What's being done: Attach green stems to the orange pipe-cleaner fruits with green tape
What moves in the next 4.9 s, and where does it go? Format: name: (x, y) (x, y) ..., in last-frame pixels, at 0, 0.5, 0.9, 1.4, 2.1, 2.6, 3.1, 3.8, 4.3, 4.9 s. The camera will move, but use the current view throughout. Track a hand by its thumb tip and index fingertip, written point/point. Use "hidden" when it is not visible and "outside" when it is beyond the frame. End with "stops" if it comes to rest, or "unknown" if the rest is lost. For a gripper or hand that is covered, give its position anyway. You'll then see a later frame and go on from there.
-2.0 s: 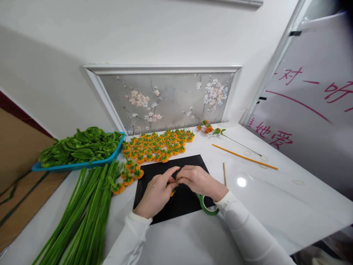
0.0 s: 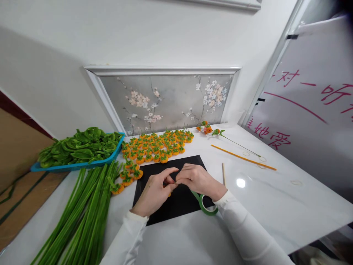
orange pipe-cleaner fruit with green leaves: (169, 194) (169, 196) (169, 194) (167, 195) (166, 200) (170, 199) (170, 196) (171, 199) (167, 202) (167, 208)
small metal thread snips: hidden hidden hidden hidden hidden hidden (199, 175) (195, 169) (180, 199) (181, 200)
left hand: (175, 183)/(179, 170) (175, 183)/(181, 170) (177, 185)/(179, 169) (175, 183)/(178, 173) (179, 187)/(178, 173) (180, 185)/(180, 173) (178, 177)/(175, 172) (180, 181)/(176, 181) (177, 181)/(175, 185) (180, 186)/(178, 190)
right hand: (177, 179)/(177, 185) (177, 179)/(177, 185) (178, 177)/(178, 184) (179, 179)/(177, 185) (179, 181)/(176, 185) (181, 179)/(177, 178) (224, 164)/(228, 171) (196, 171)/(193, 177) (181, 187)/(176, 202) (182, 185)/(178, 199)

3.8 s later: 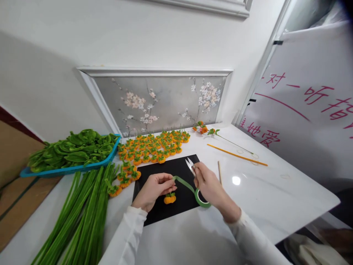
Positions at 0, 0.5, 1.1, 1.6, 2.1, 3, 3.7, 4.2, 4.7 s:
orange pipe-cleaner fruit with green leaves: (170, 198) (166, 202) (167, 207) (168, 198) hidden hidden hidden hidden hidden
small metal thread snips: (192, 168) (179, 198) (180, 199) (193, 165) (195, 167) (200, 172) stops
left hand: (178, 181)/(174, 181) (176, 180)/(173, 184) (178, 185)/(176, 189) (176, 183)/(173, 180) (172, 181)/(174, 166) (176, 185)/(178, 173) (173, 183)/(177, 179) (172, 180)/(176, 184) (171, 179)/(175, 184)
right hand: (193, 170)/(191, 176) (179, 185)/(175, 201) (180, 184)/(176, 198) (195, 168)/(196, 169) (182, 168)/(182, 174) (177, 178)/(174, 184) (179, 179)/(180, 183) (177, 179)/(180, 183) (180, 180)/(175, 174)

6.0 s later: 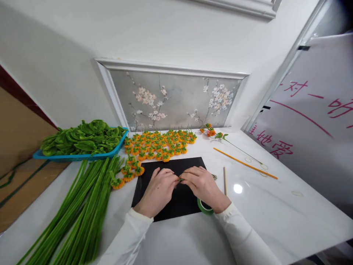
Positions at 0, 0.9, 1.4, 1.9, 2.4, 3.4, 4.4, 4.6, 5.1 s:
orange pipe-cleaner fruit with green leaves: hidden (166, 174) (165, 168) (177, 175) (181, 175) (185, 176) (184, 174) (183, 172) (186, 175)
left hand: (175, 180)/(179, 188) (180, 174)/(174, 157) (178, 170)/(169, 155) (183, 178)/(177, 159) (179, 178)/(184, 166) (178, 179)/(189, 168) (184, 180)/(186, 172) (182, 179)/(182, 169) (184, 181)/(188, 172)
right hand: (183, 179)/(180, 179) (184, 175)/(183, 184) (186, 173)/(180, 178) (184, 177)/(185, 186) (182, 178)/(181, 185) (186, 174)/(186, 172) (186, 173)/(188, 165) (190, 173)/(187, 163) (190, 176)/(188, 167)

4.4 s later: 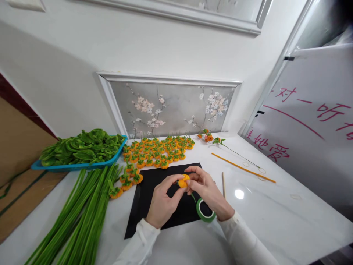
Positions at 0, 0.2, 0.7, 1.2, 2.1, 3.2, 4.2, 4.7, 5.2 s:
orange pipe-cleaner fruit with green leaves: (184, 181) (183, 179) (185, 182) (182, 180) (176, 175) (175, 175) (182, 182) (181, 181) (176, 181)
left hand: (184, 187)/(185, 178) (182, 186)/(182, 176) (184, 188)/(187, 179) (183, 186)/(179, 178) (179, 183)/(171, 174) (166, 175)/(172, 168) (184, 189)/(188, 182) (180, 183)/(183, 181) (173, 181)/(171, 173)
right hand: (185, 180)/(187, 172) (189, 179)/(186, 169) (189, 183)/(187, 173) (192, 176)/(187, 166) (182, 177)/(179, 179) (182, 174)/(180, 175) (184, 185)/(188, 184) (192, 179)/(192, 170) (184, 176)/(182, 181)

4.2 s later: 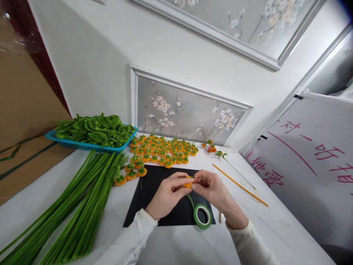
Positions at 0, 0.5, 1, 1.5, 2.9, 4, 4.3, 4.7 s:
orange pipe-cleaner fruit with green leaves: (188, 183) (187, 181) (179, 181) (176, 169) hidden (178, 164) stops
orange pipe-cleaner fruit with green leaves: hidden hidden hidden hidden hidden (185, 184) (180, 179) (176, 177)
left hand: (191, 189)/(196, 183) (189, 182)/(190, 181) (178, 179)/(176, 172) (176, 184)/(175, 181) (172, 185)/(173, 183) (187, 181)/(187, 178) (179, 176)/(179, 174) (175, 176)/(175, 173)
right hand: (191, 185)/(194, 184) (199, 181)/(199, 173) (189, 178)/(186, 182) (183, 164)/(183, 166) (157, 157)/(155, 160) (192, 177)/(189, 174) (187, 182)/(187, 177) (187, 185)/(186, 187)

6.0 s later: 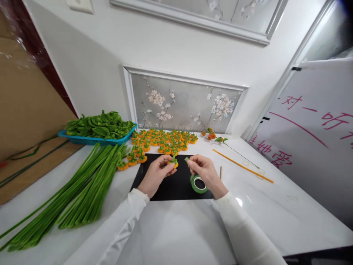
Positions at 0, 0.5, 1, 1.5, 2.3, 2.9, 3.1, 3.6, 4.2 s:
orange pipe-cleaner fruit with green leaves: (174, 163) (175, 167) (177, 169) (178, 170) (179, 171) (180, 170) (179, 172) (173, 171) (178, 168)
left hand: (176, 164)/(174, 161) (180, 169)/(180, 164) (181, 169)/(181, 166) (180, 168)/(178, 166) (181, 168)/(180, 166) (180, 168)/(183, 165) (179, 167)/(184, 169) (184, 170)/(179, 175) (181, 168)/(181, 165)
right hand: (187, 161)/(189, 164) (182, 166)/(180, 170) (182, 168)/(182, 169) (183, 170)/(180, 164) (183, 169)/(181, 170) (185, 171)/(184, 172) (185, 172)/(184, 172) (182, 175)/(179, 175) (183, 169)/(185, 171)

